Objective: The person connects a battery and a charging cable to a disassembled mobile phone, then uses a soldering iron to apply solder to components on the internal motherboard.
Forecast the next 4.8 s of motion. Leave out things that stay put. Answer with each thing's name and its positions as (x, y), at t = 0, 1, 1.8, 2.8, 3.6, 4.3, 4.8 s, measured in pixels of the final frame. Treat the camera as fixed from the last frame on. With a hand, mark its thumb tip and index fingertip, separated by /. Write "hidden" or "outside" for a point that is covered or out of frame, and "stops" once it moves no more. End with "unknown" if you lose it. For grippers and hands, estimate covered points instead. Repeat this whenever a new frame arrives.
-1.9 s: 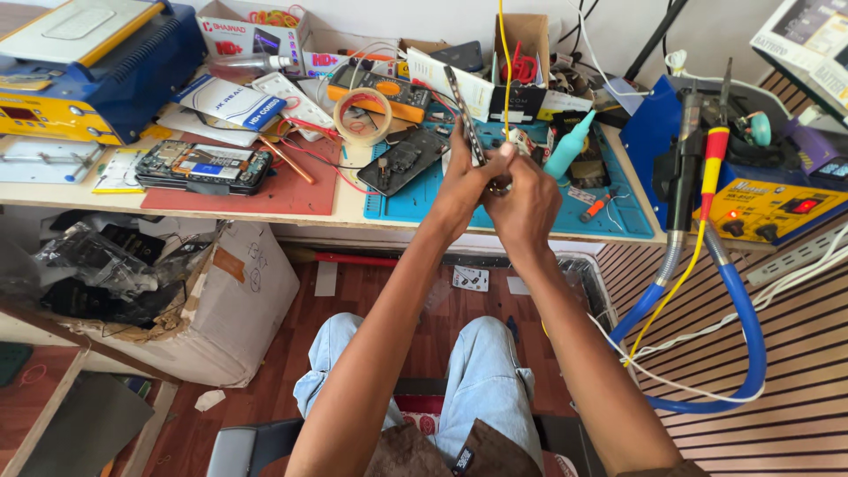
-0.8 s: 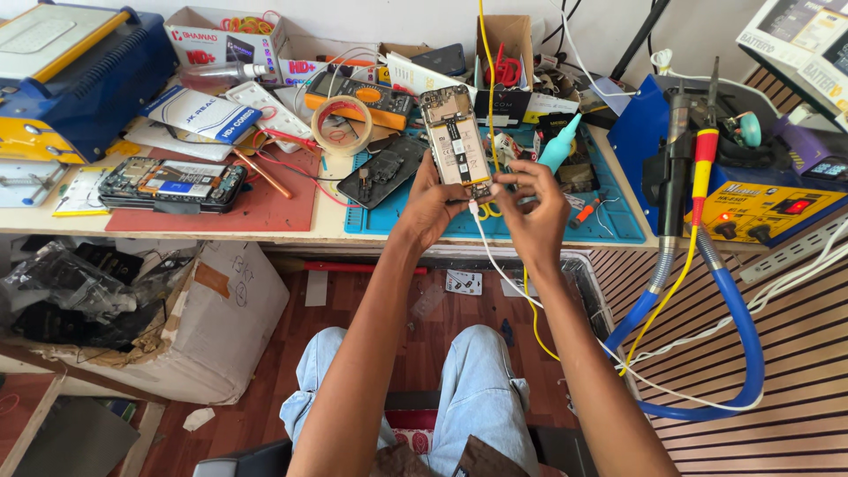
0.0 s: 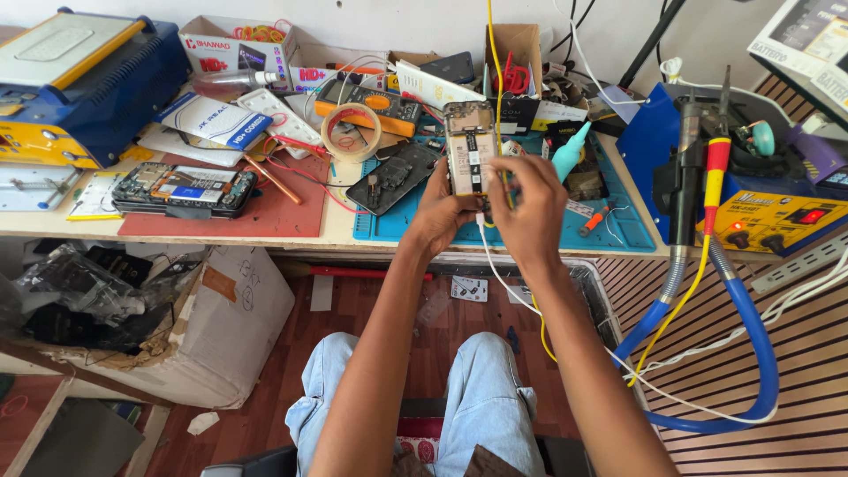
white charging cable: (533, 309) (614, 362) (550, 316) (549, 314) (546, 305) (557, 310) (564, 313)
small black phone speaker cover: (396, 174) (378, 183) (492, 174) (473, 199) (484, 191) (486, 192) (490, 196)
left hand: (481, 200)/(470, 154) (477, 203)/(472, 167) (474, 202)/(464, 155) (463, 164)/(468, 160) (470, 184)/(458, 150) (472, 186)/(456, 143) (478, 188)/(465, 146)
right hand: (492, 176)/(495, 162) (362, 168)/(362, 158) (485, 171)/(479, 157) (476, 208)/(476, 197) (475, 203)/(474, 195) (498, 191)/(502, 155) (498, 193)/(507, 158)

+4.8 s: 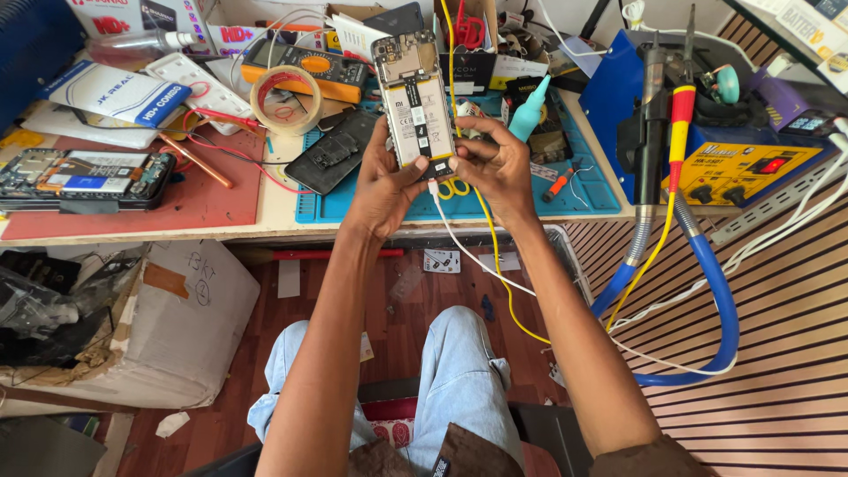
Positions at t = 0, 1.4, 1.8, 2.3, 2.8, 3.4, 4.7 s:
opened phone with exposed battery: (416, 106) (376, 105) (381, 108) (391, 109) (372, 103) (385, 113) (399, 118)
white charging cable: (527, 290) (538, 287) (537, 289) (542, 295) (535, 284) (531, 292) (497, 276)
small black phone speaker cover: (441, 167) (419, 159) (421, 161) (427, 164) (411, 157) (417, 165) (419, 168)
small orange screwdriver: (558, 186) hidden (549, 163) (538, 155) (545, 161) hidden (546, 181)
grey pen-shaped electric screwdriver: (453, 177) (453, 177) (453, 177) (453, 177) (453, 177) (453, 152) (472, 77)
left hand: (427, 159)/(409, 111) (419, 162)/(387, 109) (419, 165)/(389, 111) (425, 168)/(396, 109) (411, 158)/(376, 108) (417, 164)/(385, 113) (426, 169)/(395, 114)
right hand: (451, 163)/(458, 122) (540, 184)/(555, 171) (541, 183)/(557, 151) (531, 178)/(541, 150) (538, 173)/(544, 151) (478, 155)/(481, 160) (470, 123)/(481, 97)

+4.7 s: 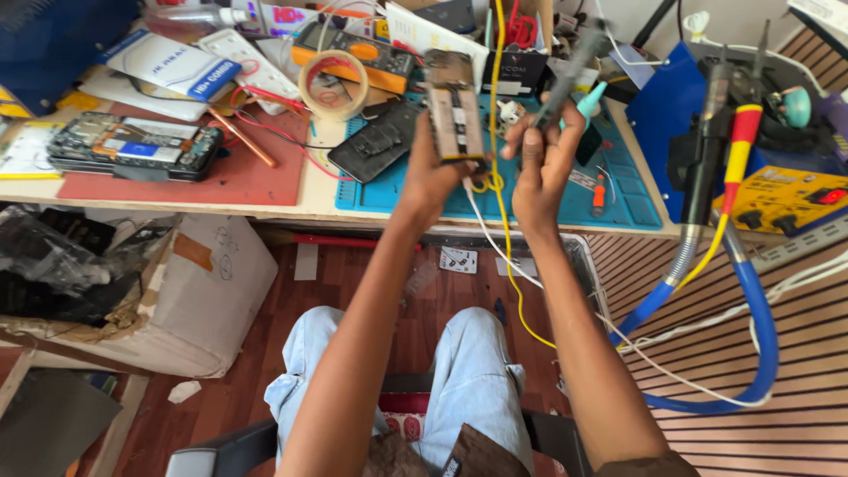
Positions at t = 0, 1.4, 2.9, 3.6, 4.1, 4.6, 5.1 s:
opened phone with exposed battery: (454, 113) hidden (463, 96) (469, 99) (455, 115) (461, 110) (462, 108)
white charging cable: (537, 284) (522, 272) (523, 273) (533, 284) (562, 298) (557, 289) (561, 289)
grey pen-shaped electric screwdriver: (567, 80) (364, 118) (345, 123) (340, 125) (474, 139) (477, 144) (464, 161)
left hand: (475, 168)/(450, 109) (489, 158)/(471, 131) (485, 156)/(473, 131) (476, 161)/(467, 127) (449, 171)/(457, 114) (449, 168)/(459, 111) (455, 148)/(457, 105)
right hand: (533, 126)/(547, 99) (412, 137)/(420, 91) (387, 141)/(396, 106) (386, 131)/(394, 111) (469, 154)/(477, 144) (469, 161)/(470, 152) (477, 169)/(467, 148)

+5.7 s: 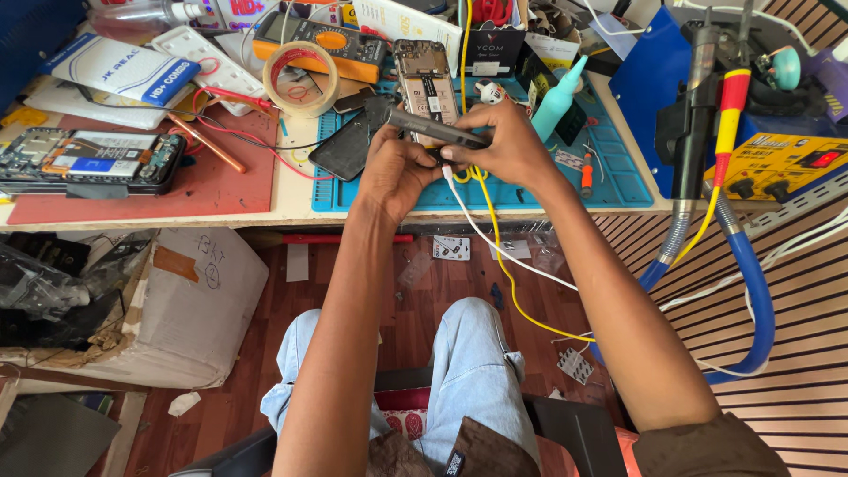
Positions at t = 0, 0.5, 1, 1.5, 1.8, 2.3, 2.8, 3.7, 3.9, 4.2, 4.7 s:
opened phone with exposed battery: (429, 99) (423, 103) (421, 101) (421, 96) (421, 97) (421, 96) (420, 96) (419, 96) (419, 96) (422, 124) (429, 93)
white charging cable: (556, 280) (562, 279) (533, 263) (525, 259) (515, 254) (511, 249) (578, 282) (578, 282) (579, 283) (526, 271) (487, 240)
grey pen-shaped electric screwdriver: (437, 130) (435, 115) (519, 83) (521, 94) (517, 99) (495, 89) (487, 90) (492, 89) (488, 86) (410, 62) (322, 112)
left hand: (429, 157)/(429, 107) (430, 147)/(423, 104) (422, 151)/(422, 98) (425, 156)/(420, 94) (423, 154)/(420, 96) (424, 154)/(417, 94) (423, 155)/(419, 94) (426, 155)/(420, 94) (427, 154)/(420, 94) (436, 157)/(429, 105) (438, 141)/(421, 113)
right hand: (444, 156)/(442, 141) (464, 160)/(448, 135) (483, 105)/(489, 82) (475, 114)/(492, 94) (466, 122)/(483, 103) (448, 121)/(459, 100) (443, 125)/(455, 100) (445, 123)/(457, 100) (440, 126)/(453, 99) (402, 94)/(397, 62) (353, 128)/(355, 95)

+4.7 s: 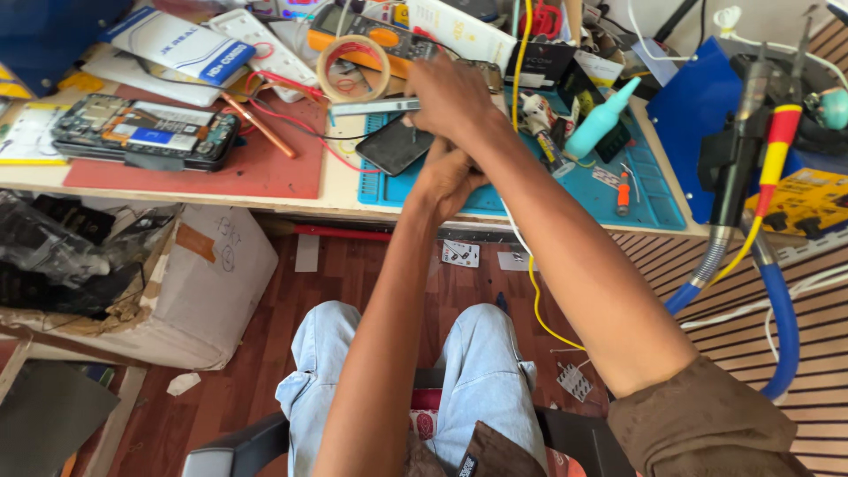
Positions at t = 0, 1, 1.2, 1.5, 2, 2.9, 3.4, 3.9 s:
opened phone with exposed battery: (488, 99) (489, 112) (493, 104) (483, 111) (476, 101) (471, 99) (471, 102) (475, 105)
white charging cable: (526, 248) (524, 247) (524, 247) (571, 288) (568, 278) (567, 272) (564, 270) (572, 277)
grey pen-shaped electric screwdriver: (380, 106) (378, 110) (379, 101) (497, 51) (505, 133) (506, 139) (497, 154) (512, 141)
left hand: (491, 146)/(474, 117) (491, 147)/(483, 124) (484, 138)/(477, 117) (475, 140)/(473, 106) (467, 132)/(463, 94) (465, 127)/(460, 92) (467, 130)/(460, 94) (490, 153)/(467, 99)
right hand: (409, 124)/(415, 92) (405, 129)/(419, 94) (408, 119)/(424, 96) (492, 92)/(498, 93) (493, 156)/(498, 147) (496, 159)/(504, 147) (505, 163)/(502, 148) (504, 171)/(508, 152)

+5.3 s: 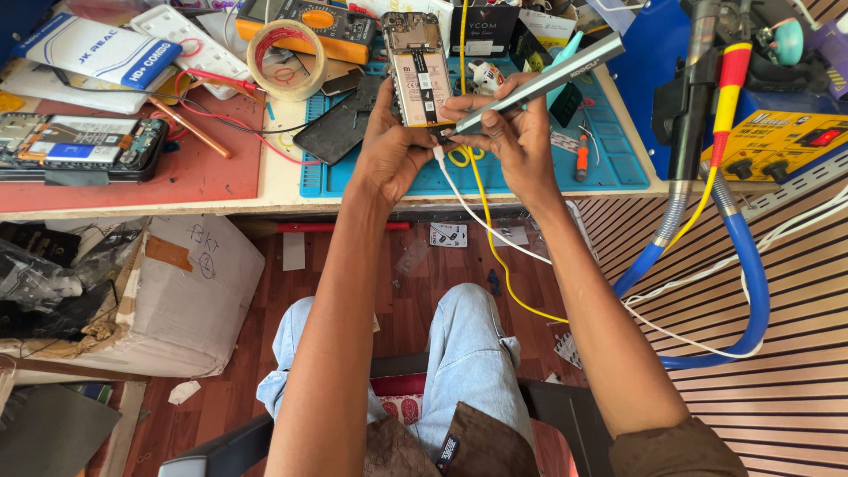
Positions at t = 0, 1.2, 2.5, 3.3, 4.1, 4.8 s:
opened phone with exposed battery: (421, 78) (420, 80) (421, 78) (421, 79) (426, 110) (432, 115)
white charging cable: (541, 260) (526, 247) (523, 244) (521, 242) (515, 258) (527, 283)
small black phone speaker cover: (437, 135) (425, 136) (426, 135) (427, 135) (433, 147) (449, 167)
grey pen-shaped electric screwdriver: (537, 85) (515, 87) (513, 79) (513, 82) (304, 36) outside
left hand: (435, 139)/(409, 68) (399, 81)/(416, 72) (398, 77)/(417, 69) (402, 77)/(419, 71) (428, 108)/(423, 82) (425, 101)/(421, 85)
right hand: (490, 109)/(502, 91) (460, 115)/(475, 101) (458, 112)/(472, 95) (456, 113)/(471, 99) (334, 76)/(332, 63) (385, 21)/outside

